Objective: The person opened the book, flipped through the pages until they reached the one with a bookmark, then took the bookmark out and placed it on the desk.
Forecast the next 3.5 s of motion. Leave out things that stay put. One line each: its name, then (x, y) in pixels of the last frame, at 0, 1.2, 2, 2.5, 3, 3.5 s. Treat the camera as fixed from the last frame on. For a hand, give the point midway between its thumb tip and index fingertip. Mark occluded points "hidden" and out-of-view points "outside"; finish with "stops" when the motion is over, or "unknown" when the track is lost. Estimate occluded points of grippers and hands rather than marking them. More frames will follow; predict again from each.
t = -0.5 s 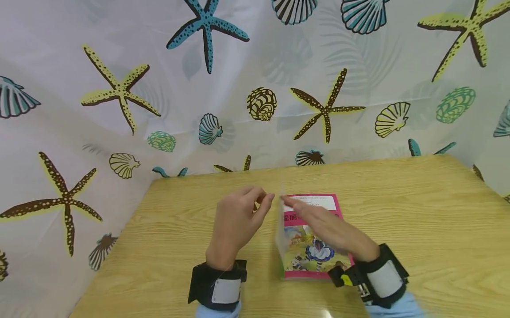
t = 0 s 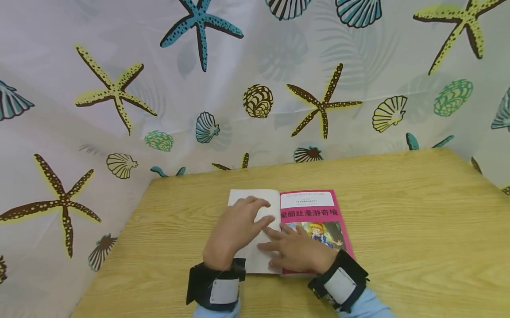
left hand: (271, 210) (262, 233) stops
right hand: (265, 251) (334, 215) (331, 212) (294, 210) (280, 227) (274, 251)

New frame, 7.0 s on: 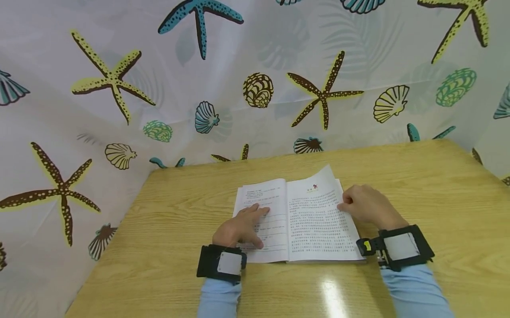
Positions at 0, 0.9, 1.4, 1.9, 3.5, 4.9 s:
right hand: (339, 207) (336, 207) (288, 214) (283, 239) (338, 207) (281, 233)

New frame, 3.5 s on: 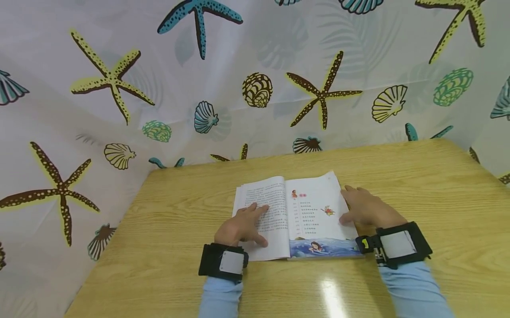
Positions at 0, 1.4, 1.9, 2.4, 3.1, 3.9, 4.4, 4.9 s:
right hand: (337, 206) (280, 232) (280, 232) (282, 230) (342, 207) (341, 207) (341, 207) (334, 209)

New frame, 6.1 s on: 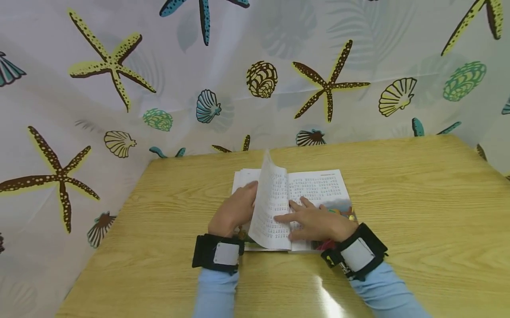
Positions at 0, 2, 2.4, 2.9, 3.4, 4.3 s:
right hand: (281, 225) (342, 208) (341, 198) (344, 202) (345, 207) (347, 202)

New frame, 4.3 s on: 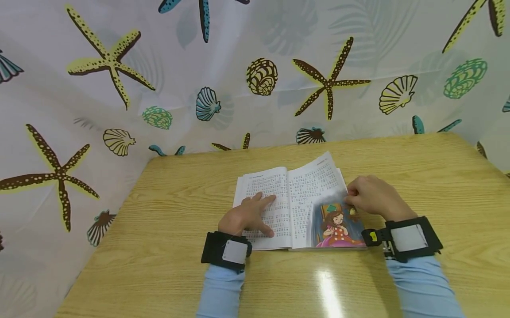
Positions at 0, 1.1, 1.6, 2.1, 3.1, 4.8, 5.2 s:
right hand: (347, 200) (330, 187) (285, 214) (282, 222) (308, 206) (342, 210) (339, 204)

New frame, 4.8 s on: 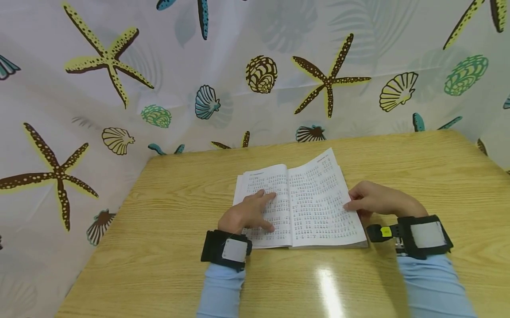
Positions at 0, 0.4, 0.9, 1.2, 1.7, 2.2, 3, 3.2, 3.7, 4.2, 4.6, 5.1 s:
left hand: (276, 208) (276, 208) (273, 207) (256, 204) (267, 175) (274, 208) stops
right hand: (343, 208) (339, 202) (294, 212) (286, 220) (284, 221) (285, 221) (345, 193) (344, 193) (342, 196) (341, 198) (342, 203) (296, 209)

